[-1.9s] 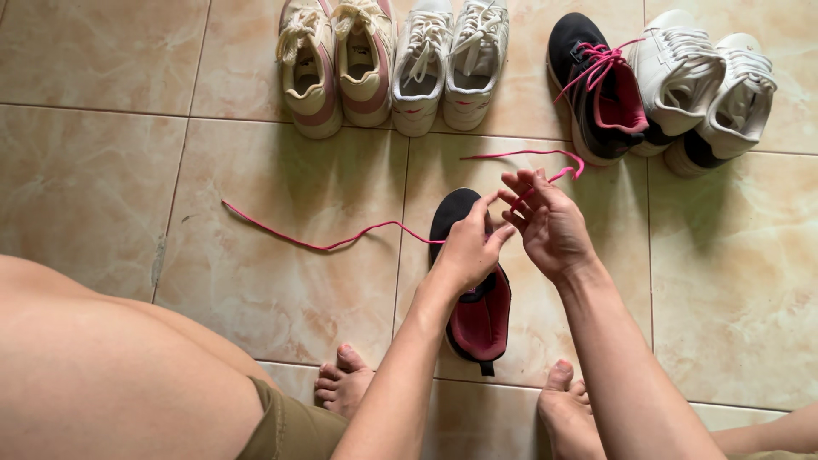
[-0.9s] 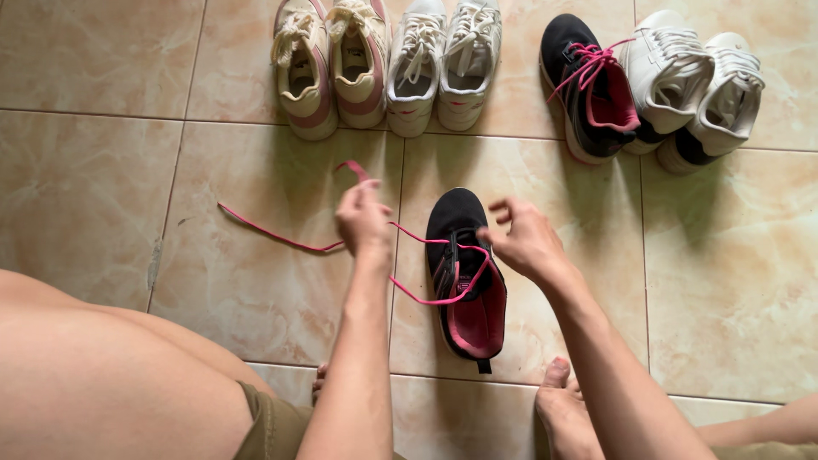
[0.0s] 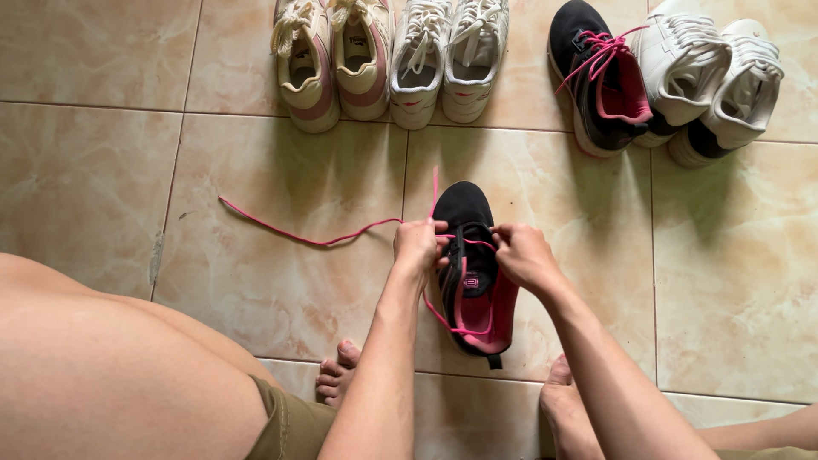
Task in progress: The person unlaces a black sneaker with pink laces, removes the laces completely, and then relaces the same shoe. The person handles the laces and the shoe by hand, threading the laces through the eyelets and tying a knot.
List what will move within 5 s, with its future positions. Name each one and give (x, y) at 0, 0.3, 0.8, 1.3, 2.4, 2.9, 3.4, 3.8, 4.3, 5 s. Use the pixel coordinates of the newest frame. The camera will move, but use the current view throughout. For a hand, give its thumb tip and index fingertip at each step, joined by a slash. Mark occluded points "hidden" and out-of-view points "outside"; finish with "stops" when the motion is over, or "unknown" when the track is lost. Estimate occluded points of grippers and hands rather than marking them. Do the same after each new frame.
black sneaker with pink lining: (473, 273) (475, 273) (475, 274) (481, 275) (483, 276) (490, 269) (493, 270) (495, 272) (491, 274) (479, 274)
pink shoelace: (458, 240) (456, 237) (473, 239) (481, 244) (486, 251) (454, 229) (455, 232) (455, 233) (455, 230) (479, 255)
left hand: (428, 219)/(444, 227) (438, 226)/(440, 233) (465, 236)/(457, 243) (470, 240)/(465, 243) (474, 241)/(478, 244) (512, 240)/(498, 241) (500, 236)/(491, 241) (500, 240)/(491, 243) (493, 242)/(488, 241) (477, 239)/(475, 237)
right hand: (498, 238)/(491, 233) (506, 236)/(499, 230) (498, 238)/(491, 235) (500, 238)/(492, 233) (499, 240)/(492, 236) (524, 238)/(513, 238) (523, 241)/(526, 228) (519, 241)/(528, 232) (515, 244)/(522, 230) (499, 231)/(487, 236)

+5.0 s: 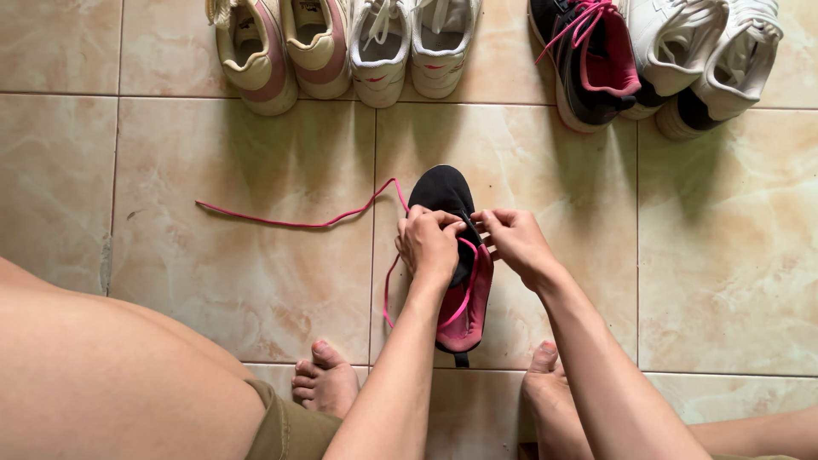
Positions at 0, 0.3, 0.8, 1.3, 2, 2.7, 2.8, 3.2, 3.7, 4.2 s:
black sneaker with pink lining: (463, 263) (456, 261) (452, 260) (451, 273) (446, 272) (457, 276) (456, 276) (450, 307) stops
pink shoelace: (463, 241) (464, 242) (454, 222) (458, 228) (455, 222) (480, 231) (482, 231) (476, 245) (490, 220) (514, 239)
left hand: (460, 225)/(458, 222) (462, 226)/(457, 221) (449, 237)/(439, 202) (438, 221)/(419, 215) (431, 249)/(417, 221) (441, 252)/(428, 228) (455, 242)/(434, 226) (448, 176)/(467, 180) (489, 166)/(510, 152) (484, 279)/(482, 277)
right hand: (482, 216)/(471, 220) (473, 218)/(471, 222) (528, 194)/(522, 200) (572, 196)/(596, 217) (527, 207)/(536, 199) (657, 200)/(647, 205) (654, 196)/(647, 199) (517, 167)/(507, 167) (490, 163)/(478, 151) (559, 149)/(539, 166)

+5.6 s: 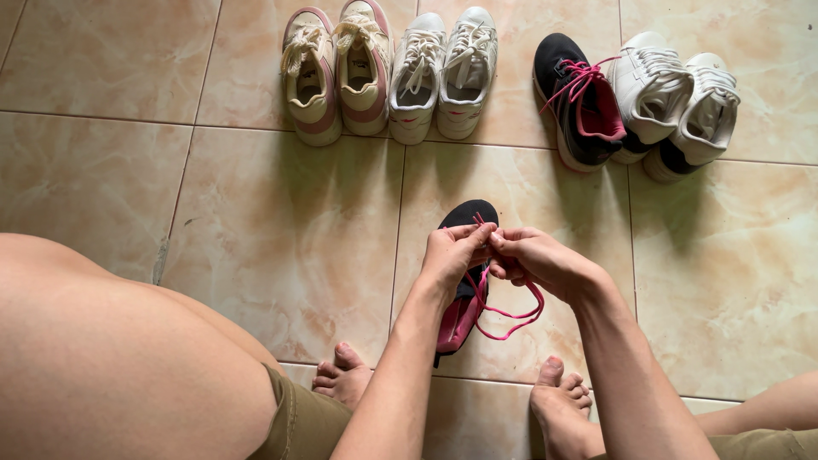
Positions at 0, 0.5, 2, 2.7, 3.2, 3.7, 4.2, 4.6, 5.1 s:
black sneaker with pink lining: (463, 284) (463, 284) (456, 270) (455, 268) (461, 267) (496, 258) (574, 215) stops
pink shoelace: (511, 314) (427, 197) (414, 227) (406, 229) (429, 225) (404, 200) (406, 186) (418, 207) (418, 208)
left hand: (489, 225)/(496, 230) (286, 116)/(286, 114) (444, 233)/(424, 242) (436, 225)/(437, 240) (373, 163)/(386, 180) (262, 166)/(264, 174) (227, 178)/(227, 186) (256, 198)/(267, 197) (261, 200)/(270, 199)
right hand: (490, 233)/(485, 253) (502, 226)/(484, 232) (466, 242)/(479, 234) (478, 251)/(482, 242) (487, 252)/(501, 232) (494, 289)/(525, 303) (592, 265)/(625, 247) (603, 273)/(634, 255) (601, 276)/(627, 257)

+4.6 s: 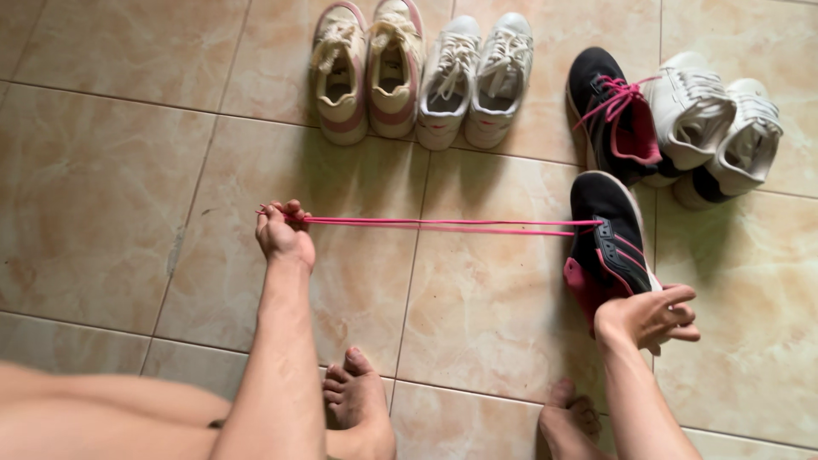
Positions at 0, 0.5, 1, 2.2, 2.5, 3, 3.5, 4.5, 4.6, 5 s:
black sneaker with pink lining: (611, 249) (607, 247) (609, 247) (533, 268) (518, 264) (535, 318) stops
pink shoelace: (435, 224) (435, 224) (431, 218) (375, 195) (382, 198) (553, 177) (624, 208) (680, 144) (675, 149) (668, 144)
left hand: (265, 206)/(276, 205) (269, 209)/(279, 208) (275, 194)/(276, 198) (195, 141)/(207, 130) (258, 107)/(263, 100) outside outside outside outside outside
right hand: (628, 310)/(665, 296) (625, 312)/(656, 296) (622, 319)/(653, 300) (559, 311)/(547, 295) (524, 312)/(525, 302) (562, 207)/(551, 187) (670, 55)/(656, 53) outside outside outside

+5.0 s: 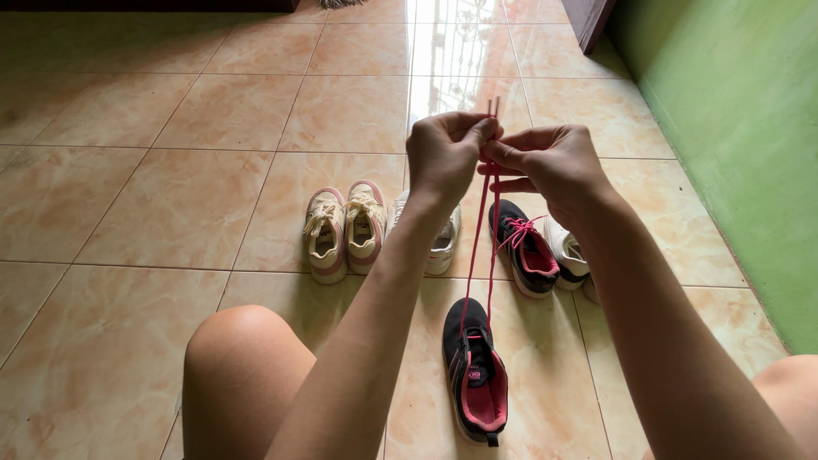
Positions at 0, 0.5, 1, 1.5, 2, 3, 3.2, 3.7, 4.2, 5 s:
black sneaker with pink lining: (476, 371) (476, 371) (476, 371) (476, 371) (471, 303) (451, 307) (452, 308) (466, 331) (449, 335) (449, 335)
pink shoelace: (489, 220) (491, 222) (469, 205) (454, 177) (497, 167) (390, 304) (390, 304) (385, 324) (437, 337) (422, 342)
left hand: (492, 120)/(493, 118) (493, 125)/(497, 118) (474, 103)/(478, 104) (459, 71)/(466, 74) (475, 79)/(479, 86) (333, 227)/(336, 230) (334, 226)/(337, 229) (327, 284)/(329, 297) (423, 329)/(424, 315) (406, 353)/(404, 354)
right hand: (492, 146)/(489, 147) (483, 149)/(484, 151) (473, 216)/(459, 208) (477, 333)/(486, 306) (444, 300)/(447, 292) (450, 301)/(451, 303) (450, 301)/(452, 303) (460, 321)/(462, 321) (478, 336)/(472, 325) (484, 316)/(475, 316)

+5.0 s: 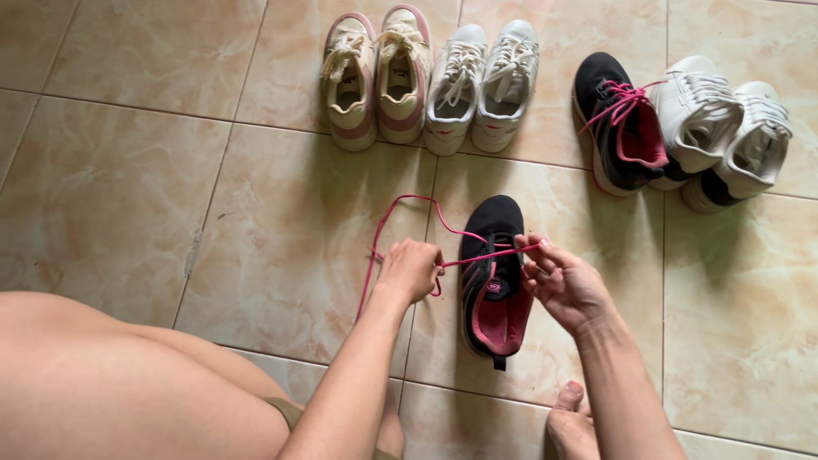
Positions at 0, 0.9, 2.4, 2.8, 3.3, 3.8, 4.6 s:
pink shoelace: (460, 261) (459, 238) (474, 237) (435, 205) (468, 235) (499, 225) (512, 241)
left hand: (439, 268)/(437, 268) (491, 273)/(482, 270) (393, 192)/(416, 225) (506, 218)/(503, 242) (461, 224)/(470, 226) (337, 189)/(357, 176) (479, 245)/(492, 240)
right hand: (542, 244)/(530, 241) (460, 285)/(450, 290) (572, 230)/(565, 231) (517, 218)/(508, 228) (514, 232)/(503, 229) (645, 229)/(632, 220) (633, 215)/(618, 205)

